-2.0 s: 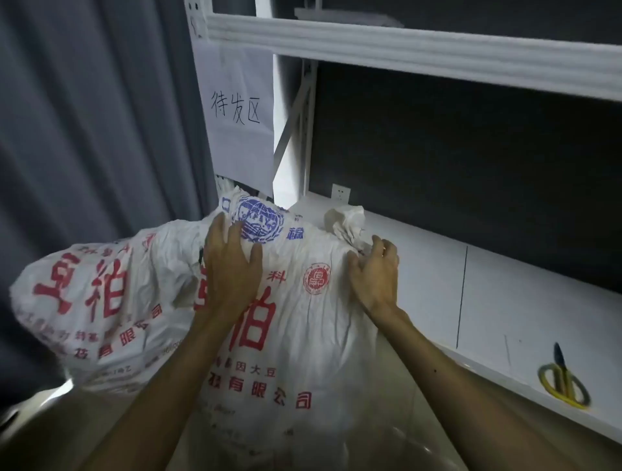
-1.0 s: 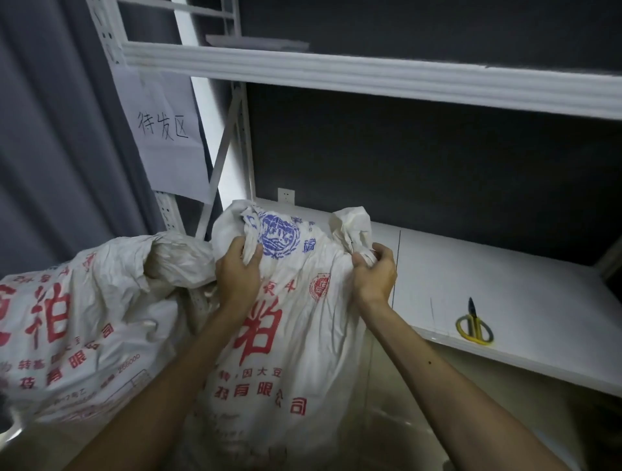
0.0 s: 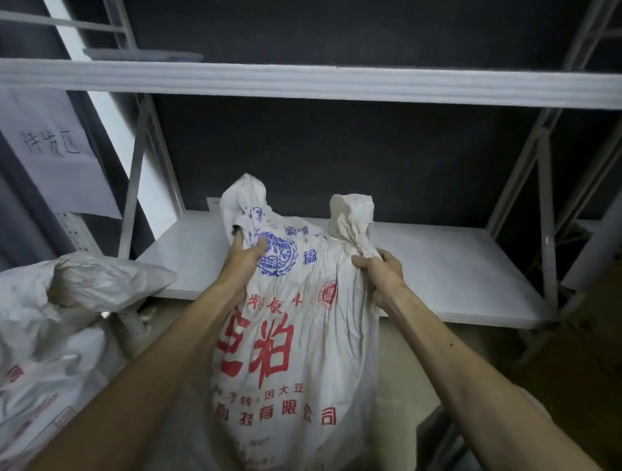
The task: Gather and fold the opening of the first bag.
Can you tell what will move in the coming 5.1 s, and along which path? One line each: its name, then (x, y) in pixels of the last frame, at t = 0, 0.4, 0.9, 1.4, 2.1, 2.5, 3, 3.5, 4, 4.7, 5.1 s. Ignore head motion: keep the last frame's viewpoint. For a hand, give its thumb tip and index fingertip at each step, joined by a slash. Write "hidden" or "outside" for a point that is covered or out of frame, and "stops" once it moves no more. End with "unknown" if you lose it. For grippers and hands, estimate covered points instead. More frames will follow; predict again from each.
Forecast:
white woven sack with red and blue print: (296, 335) (293, 301) (297, 299) (300, 299) (304, 304) (304, 305) (307, 303) (302, 304) stops
left hand: (266, 234)/(255, 223) (268, 249)/(245, 217) (273, 247)/(249, 234) (273, 231)/(257, 223) (310, 242)/(297, 236) (320, 251)/(313, 248) (318, 246)/(321, 249) (311, 244)/(304, 237) (312, 243)/(307, 234) (306, 241)/(299, 231) (308, 244)/(303, 234)
right hand: (353, 261)/(362, 249) (355, 249)/(361, 230) (355, 243)/(354, 227) (344, 240)/(345, 235) (333, 241)/(338, 234) (326, 241)/(324, 242) (336, 235)/(337, 243) (322, 239)/(318, 233) (319, 241)/(315, 248) (326, 235)/(318, 248) (320, 242)/(318, 249)

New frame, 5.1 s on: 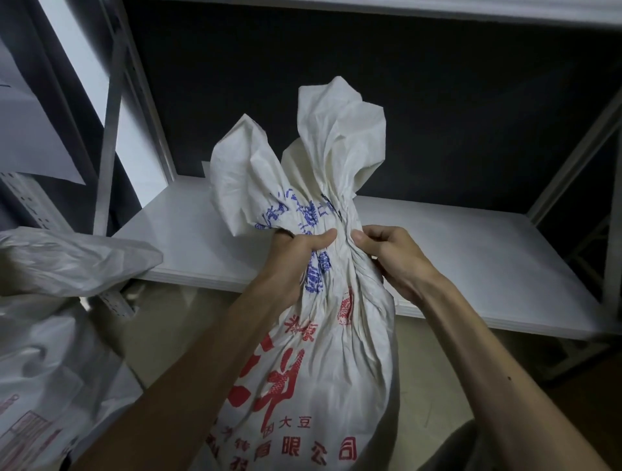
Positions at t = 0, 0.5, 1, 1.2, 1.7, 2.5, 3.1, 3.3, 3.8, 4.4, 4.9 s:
right hand: (352, 234)/(346, 242) (356, 232)/(378, 254) (353, 234)/(349, 247) (350, 242)/(342, 243) (344, 235)/(368, 258) (348, 232)/(369, 257) (355, 246)/(360, 253) (341, 234)/(344, 254) (338, 240)/(333, 246) (357, 226)/(363, 234) (347, 234)/(358, 257)

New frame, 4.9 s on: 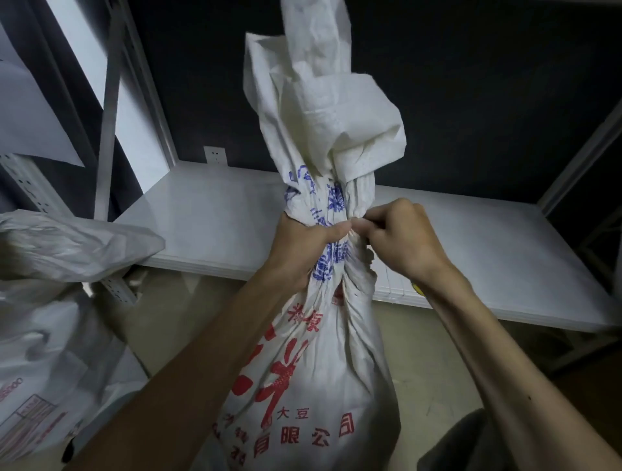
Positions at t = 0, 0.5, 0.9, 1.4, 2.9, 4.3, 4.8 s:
white woven sack with red and blue print: (328, 303) (323, 304) (324, 305) (326, 307) (318, 305) (316, 309) (321, 311)
left hand: (349, 230)/(342, 208) (348, 230)/(331, 202) (345, 234)/(336, 204) (357, 238)/(340, 216) (339, 232)/(326, 210) (339, 243)/(323, 232) (352, 246)/(336, 236)
right hand: (357, 220)/(369, 244) (360, 215)/(350, 224) (346, 211)/(344, 218) (341, 203)/(373, 232) (352, 208)/(344, 231) (330, 222)/(335, 229) (337, 202)/(344, 224)

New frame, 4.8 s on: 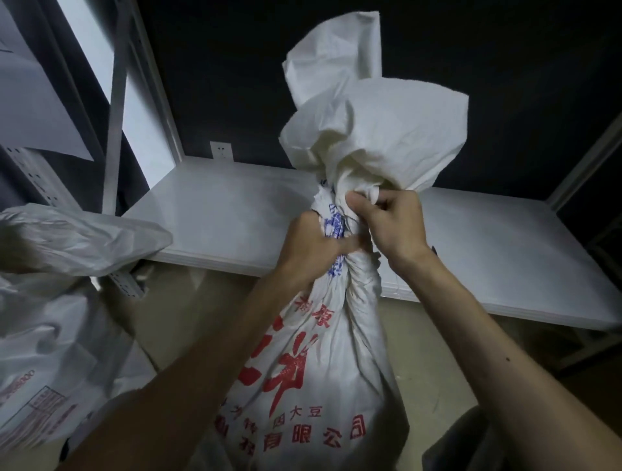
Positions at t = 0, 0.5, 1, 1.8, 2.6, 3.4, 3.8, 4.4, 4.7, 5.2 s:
white woven sack with red and blue print: (332, 306) (326, 305) (319, 316) (304, 323) (300, 352) (308, 325) (311, 325) (321, 324) (311, 323) (311, 321)
left hand: (365, 240)/(348, 231) (348, 235)/(345, 220) (351, 251)/(351, 239) (327, 257)/(322, 250) (328, 301)/(312, 287) (329, 256)/(326, 246) (328, 259)/(332, 249) (357, 263)/(339, 248) (328, 257)/(333, 243) (331, 261)/(344, 256)
right hand: (349, 197)/(356, 218) (346, 197)/(352, 217) (391, 180)/(363, 191) (386, 196)/(381, 203) (393, 209)/(402, 229) (343, 215)/(341, 246) (334, 235)/(332, 234) (338, 220)/(357, 235) (329, 225)/(348, 241) (326, 233)/(329, 215)

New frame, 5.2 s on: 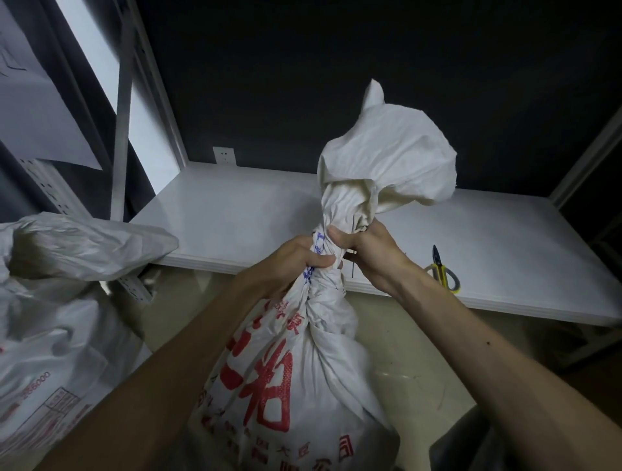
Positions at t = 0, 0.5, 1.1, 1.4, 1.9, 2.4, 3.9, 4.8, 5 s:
white woven sack with red and blue print: (313, 320) (316, 321) (303, 320) (305, 327) (313, 335) (305, 330) (306, 336) (315, 353) (315, 352)
left hand: (331, 262)/(344, 257) (334, 255)/(325, 244) (326, 255)/(327, 253) (335, 285)/(330, 271) (309, 279)/(309, 262) (316, 289)/(314, 282) (335, 298)/(327, 276) (311, 289)/(325, 269) (315, 289)/(322, 288)
right hand: (326, 235)/(329, 217) (327, 225)/(337, 218) (347, 264)/(336, 220) (355, 234)/(341, 235) (346, 262)/(344, 270) (358, 255)/(326, 228) (344, 240)/(337, 231) (341, 289)/(339, 263) (342, 290)/(329, 240)

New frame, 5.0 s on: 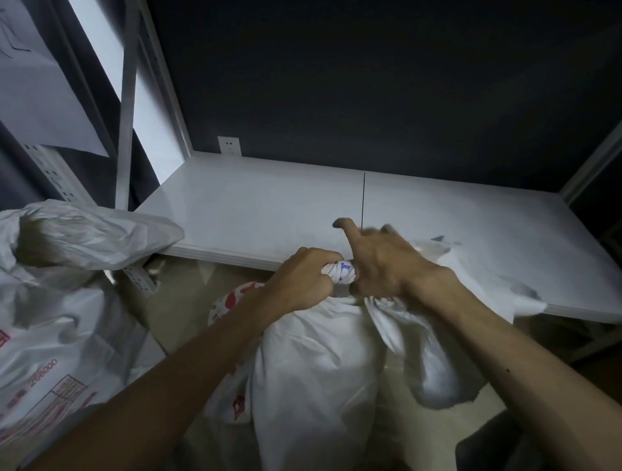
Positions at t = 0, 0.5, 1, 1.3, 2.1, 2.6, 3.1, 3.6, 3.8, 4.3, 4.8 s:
white woven sack with red and blue print: (326, 345) (316, 342) (328, 334) (334, 334) (330, 334) (331, 353) (329, 357) (322, 352) (324, 347) (331, 353) (337, 354)
left hand: (326, 281)/(333, 281) (322, 290)/(327, 278) (349, 287)/(320, 272) (352, 279)/(325, 275) (323, 300)/(331, 274) (310, 297)/(323, 267) (321, 297)/(333, 278) (339, 290)/(333, 285) (329, 305)/(323, 293) (332, 280)/(328, 260) (341, 286)/(355, 263)
right hand: (354, 283)/(341, 231) (361, 256)/(355, 236) (360, 253)/(367, 249) (363, 251)/(367, 245) (365, 263)/(373, 253) (369, 305)/(366, 298) (360, 311)/(363, 301) (353, 262)/(343, 241) (359, 268)/(347, 244) (347, 285)/(350, 278) (371, 294)/(349, 268)

